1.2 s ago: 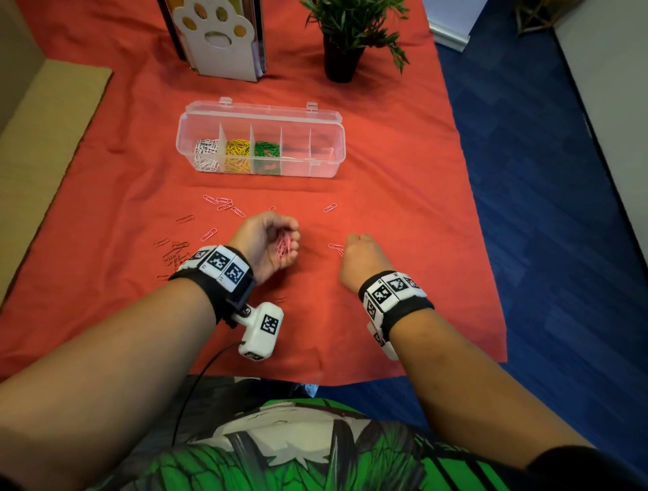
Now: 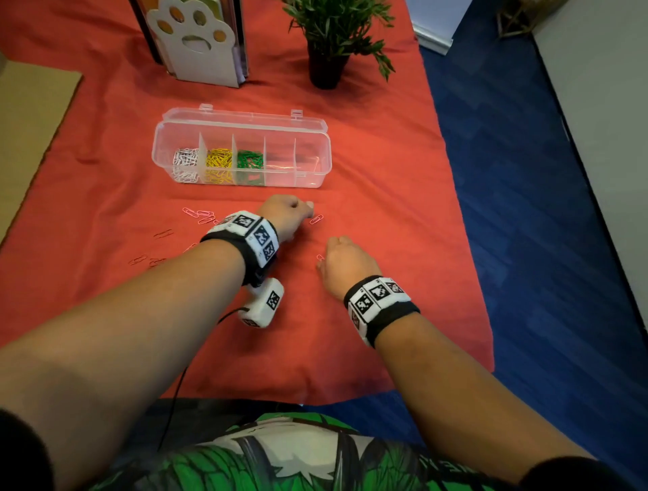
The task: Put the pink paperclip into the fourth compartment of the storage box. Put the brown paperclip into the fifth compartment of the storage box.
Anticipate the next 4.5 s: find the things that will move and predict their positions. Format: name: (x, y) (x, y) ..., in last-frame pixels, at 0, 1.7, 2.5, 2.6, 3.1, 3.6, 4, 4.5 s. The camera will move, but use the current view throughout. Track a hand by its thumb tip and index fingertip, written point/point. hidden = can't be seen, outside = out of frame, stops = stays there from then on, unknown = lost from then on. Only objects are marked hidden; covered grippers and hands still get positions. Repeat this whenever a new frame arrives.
left hand: (313, 202)/(313, 217) (236, 143)/(247, 139) (177, 214)/(186, 200) (183, 217)/(187, 208) (173, 225)/(187, 221) (179, 245)/(182, 243) (221, 198)/(226, 191) (263, 138)/(263, 131)
right hand: (321, 258)/(330, 245) (330, 189)/(317, 170) (218, 207)/(206, 203) (210, 218)/(207, 210) (255, 220)/(248, 219) (250, 216)/(245, 210) (277, 209)/(274, 210) (303, 172)/(300, 172)

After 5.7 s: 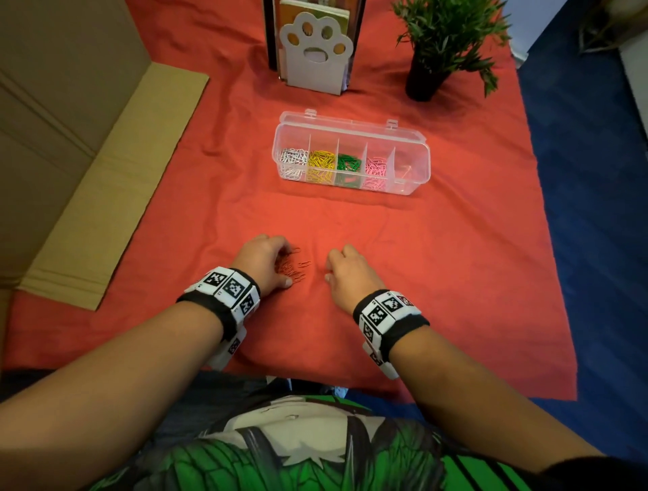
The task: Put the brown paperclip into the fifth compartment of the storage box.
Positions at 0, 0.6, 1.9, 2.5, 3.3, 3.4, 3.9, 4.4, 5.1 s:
bunch of brown paperclips: (292, 267) (327, 275) (327, 275) (327, 275) (327, 275) (327, 275) (327, 275) (312, 267) (313, 267)
left hand: (293, 286)/(290, 253) (275, 251)/(286, 237) (299, 271)/(295, 263) (295, 246)/(305, 248) (305, 258)/(303, 255) (305, 258)/(306, 253) (313, 255)/(313, 250) (314, 242)/(320, 254) (320, 278)/(316, 276)
right hand: (327, 276)/(331, 266) (324, 263)/(321, 258) (351, 259)/(355, 258) (350, 249)/(348, 248) (344, 260)/(347, 261) (346, 259)/(353, 262) (353, 261)/(356, 257) (362, 246)/(359, 256) (348, 271)/(346, 261)

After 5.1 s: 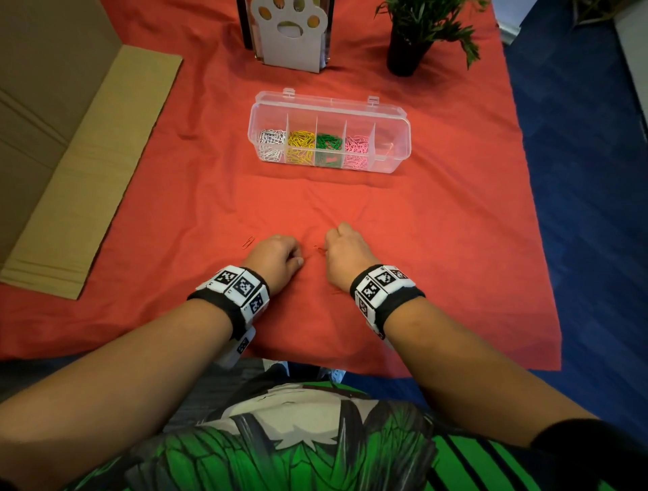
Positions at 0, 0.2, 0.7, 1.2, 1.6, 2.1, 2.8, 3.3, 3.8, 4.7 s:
bunch of brown paperclips: (283, 244) (283, 244) (282, 244) (283, 247) (283, 249) (283, 252) hidden hidden hidden (330, 203)
left hand: (301, 259)/(298, 257) (296, 246)/(297, 244) (288, 233)/(294, 235) (241, 211)/(238, 228) (249, 237)/(244, 242) (290, 232)/(297, 244) (313, 250)/(313, 258) (340, 267)/(337, 240) (332, 246)/(329, 252) (340, 194)/(350, 193)
right hand: (331, 251)/(328, 242) (336, 244)/(335, 244) (349, 230)/(345, 229) (321, 241)/(337, 225) (337, 239)/(331, 233) (348, 255)/(348, 256) (356, 268)/(356, 270) (357, 262)/(355, 264) (363, 265)/(362, 268) (358, 278)/(355, 283)

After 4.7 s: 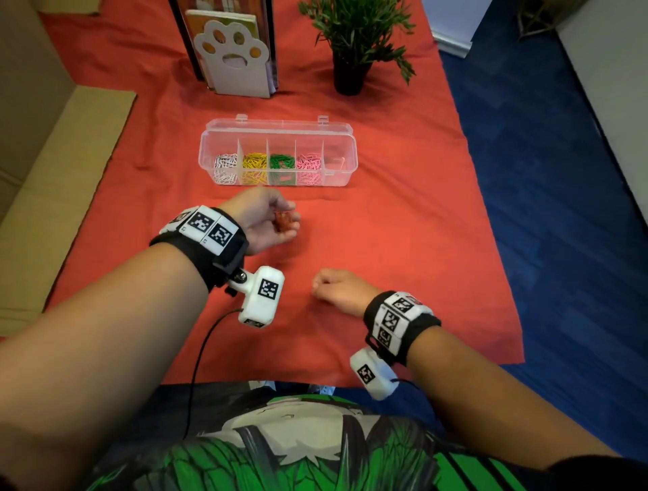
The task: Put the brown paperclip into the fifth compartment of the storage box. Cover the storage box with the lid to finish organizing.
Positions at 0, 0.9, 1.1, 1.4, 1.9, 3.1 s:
bunch of brown paperclips: (282, 220) (332, 160) (332, 160) (332, 160) (332, 160) hidden
clear plastic storage box lid: (280, 127) (280, 127) (280, 127) (280, 127) (280, 127) (282, 146)
left hand: (287, 210)/(295, 209) (235, 149)/(232, 139) (219, 158)/(217, 163) (219, 163)/(216, 167) (218, 162)/(215, 165) (232, 176)/(216, 143)
right hand: (315, 289)/(311, 295) (360, 156)/(356, 161) (339, 137)/(332, 139) (339, 138)/(340, 136) (360, 161)/(360, 134) (333, 175)/(334, 143)

